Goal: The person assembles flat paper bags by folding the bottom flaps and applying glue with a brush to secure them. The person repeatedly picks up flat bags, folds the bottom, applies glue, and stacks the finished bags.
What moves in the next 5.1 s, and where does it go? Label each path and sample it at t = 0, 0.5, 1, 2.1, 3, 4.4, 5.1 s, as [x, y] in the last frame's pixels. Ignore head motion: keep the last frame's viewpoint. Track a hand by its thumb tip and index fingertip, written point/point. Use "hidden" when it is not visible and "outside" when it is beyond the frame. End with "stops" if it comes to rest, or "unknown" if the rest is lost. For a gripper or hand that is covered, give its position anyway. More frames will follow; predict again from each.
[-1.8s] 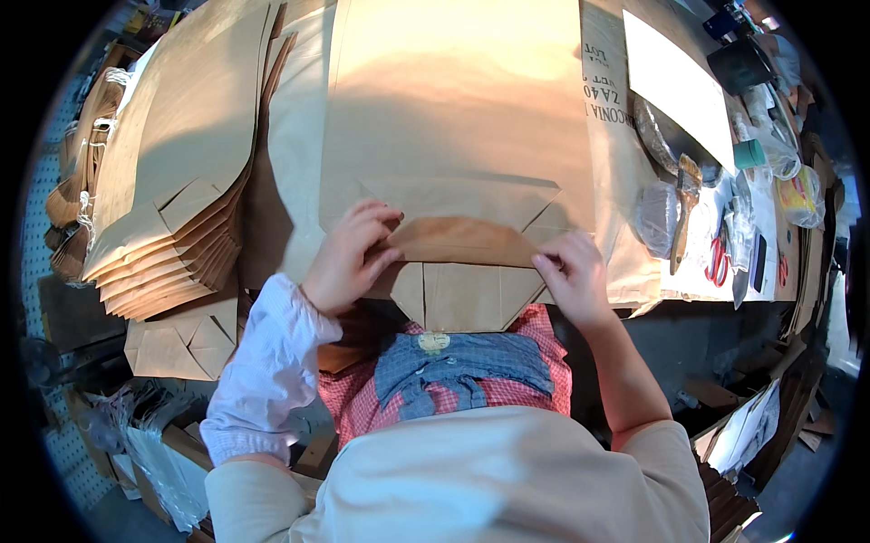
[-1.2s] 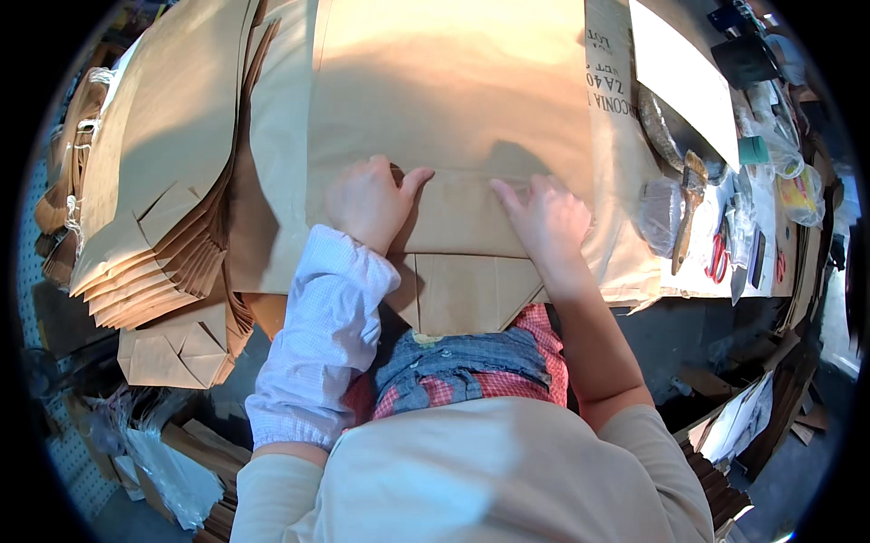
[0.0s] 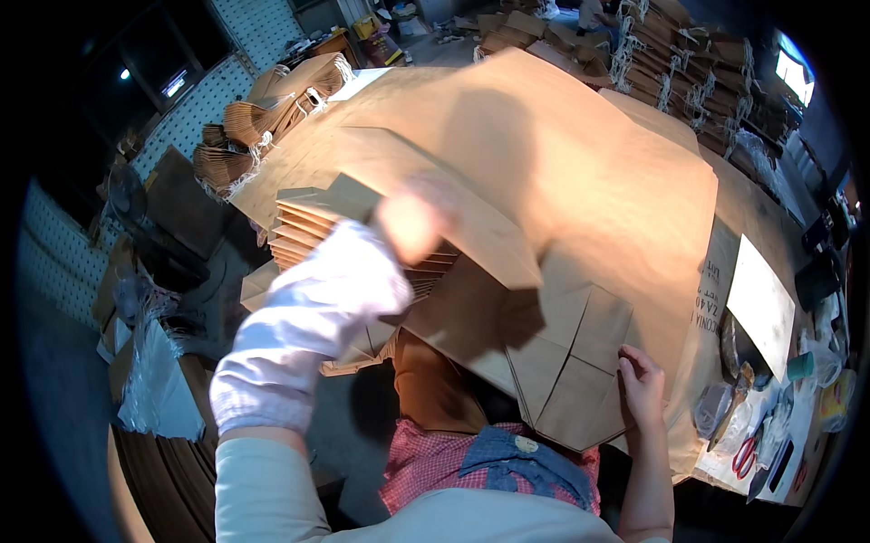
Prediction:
brown paper bag: [455, 170] [393, 179] [443, 173] stops
brown paper bag: [618, 258] [618, 258] [609, 296] [611, 293] [612, 296] [610, 297] [622, 283]
left hand: [442, 221]/[446, 210] [343, 244]/[360, 234] [565, 317]/[566, 299] [541, 366]/[541, 307] [570, 299]/[572, 298] [532, 360]/[547, 343] [558, 349]/[551, 341]
right hand: [620, 365]/[621, 353] [620, 376]/[622, 361] [631, 355]/[644, 341] [613, 391]/[631, 356] [552, 346]/[561, 351] [641, 409]/[644, 385] [644, 382]/[647, 381]

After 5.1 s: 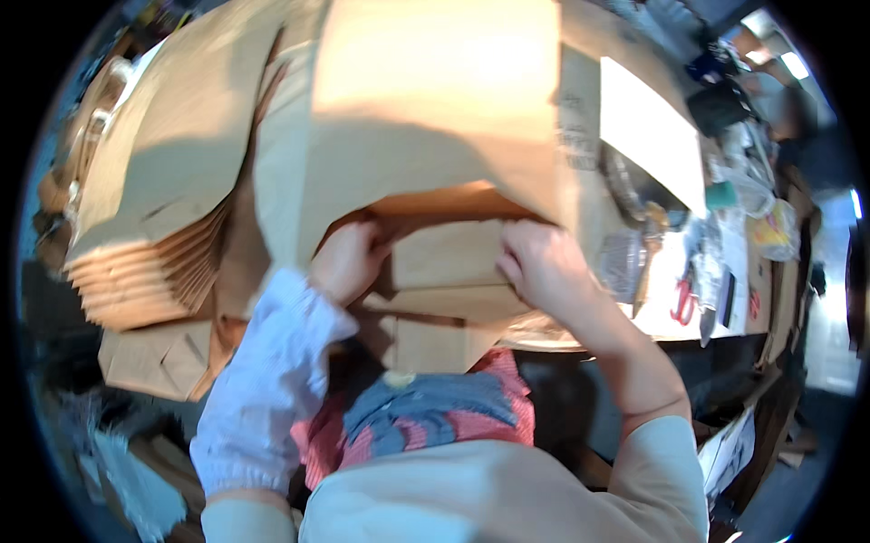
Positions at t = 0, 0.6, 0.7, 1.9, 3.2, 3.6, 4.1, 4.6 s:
brown paper bag: [435, 143] [451, 132] [454, 133] [420, 165] [423, 170] stops
wooden-handled glue brush: [652, 242] [675, 201] [678, 200] [480, 260] [511, 253] [463, 255] [535, 252] [480, 177]
left hand: [386, 254]/[375, 247] [361, 319]/[365, 256] [360, 324]/[362, 261] [393, 317]/[387, 212] [385, 260]/[376, 257] [384, 239]/[371, 236] [386, 235]/[383, 234] [422, 261]/[425, 246]
right hand: [513, 256]/[516, 254] [664, 195]/[665, 196] [670, 193]/[671, 196] [471, 245]/[466, 249] [505, 248]/[504, 244] [441, 250]/[442, 256] [530, 238]/[529, 240] [526, 190]/[496, 176]

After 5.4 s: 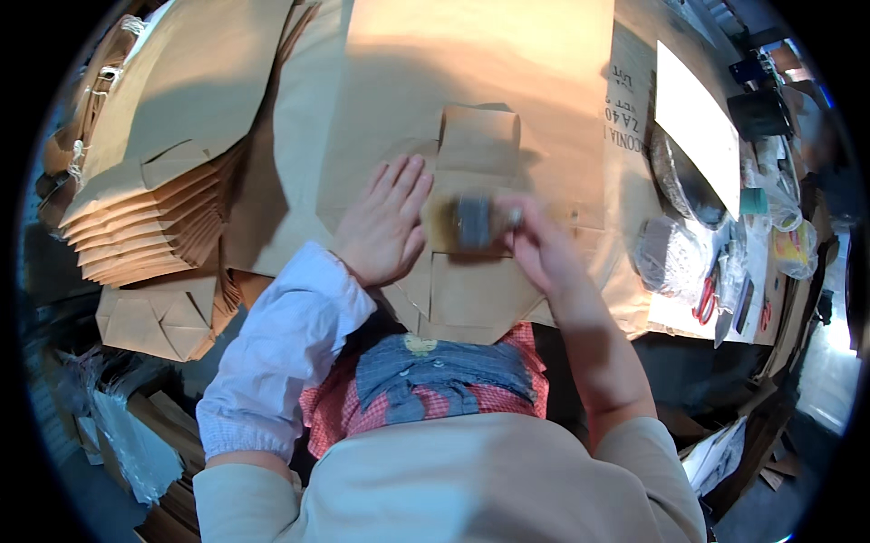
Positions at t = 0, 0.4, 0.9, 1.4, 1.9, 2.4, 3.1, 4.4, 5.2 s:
brown paper bag: [473, 133] [473, 143] [465, 144] [461, 159] [472, 130] [474, 114] [485, 93] [471, 142] [469, 139]
wooden-handled glue brush: [483, 221] [539, 317] [443, 299] [550, 337] [584, 268] [549, 114] [637, 231] [688, 244] [688, 244]
left hand: [424, 226]/[423, 171] [423, 220]/[425, 166] [417, 190]/[432, 167] [415, 191]/[426, 169] [413, 197]/[425, 173] [412, 203]/[417, 174] [405, 202]/[402, 190] [379, 263]/[411, 234] [395, 234]/[392, 225]
right hand: [526, 207]/[502, 198] [545, 336]/[533, 318] [447, 310]/[429, 296] [541, 355]/[534, 341] [566, 272]/[563, 254] [534, 113]/[535, 109] [635, 238]/[642, 206] [558, 274]/[535, 246] [534, 262]/[543, 251]

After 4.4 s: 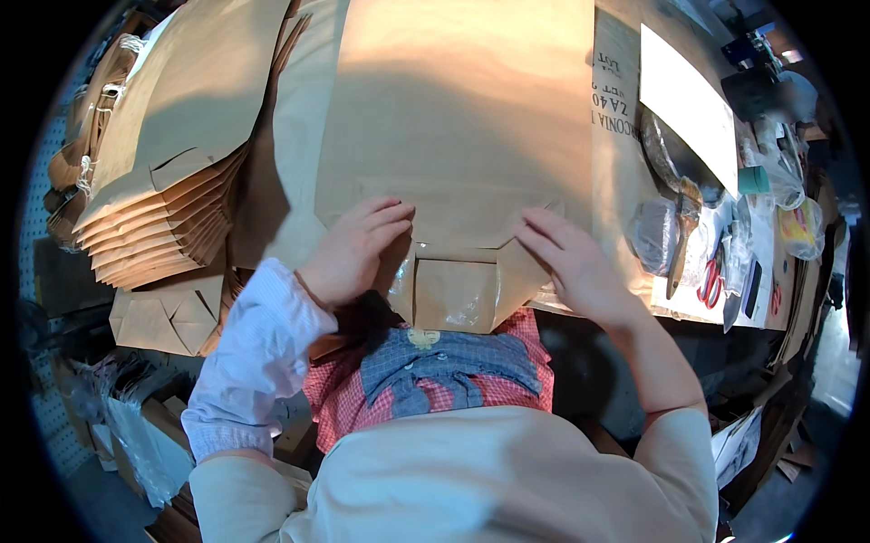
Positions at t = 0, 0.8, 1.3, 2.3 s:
brown paper bag: [459, 136] [457, 132] [458, 150] [456, 154]
left hand: [377, 255]/[407, 227] [391, 227]/[388, 219] [375, 295]/[390, 266] [395, 268]/[399, 248]
right hand: [554, 261]/[528, 233] [529, 249]/[537, 237] [532, 304]/[537, 280] [533, 302]/[535, 279]

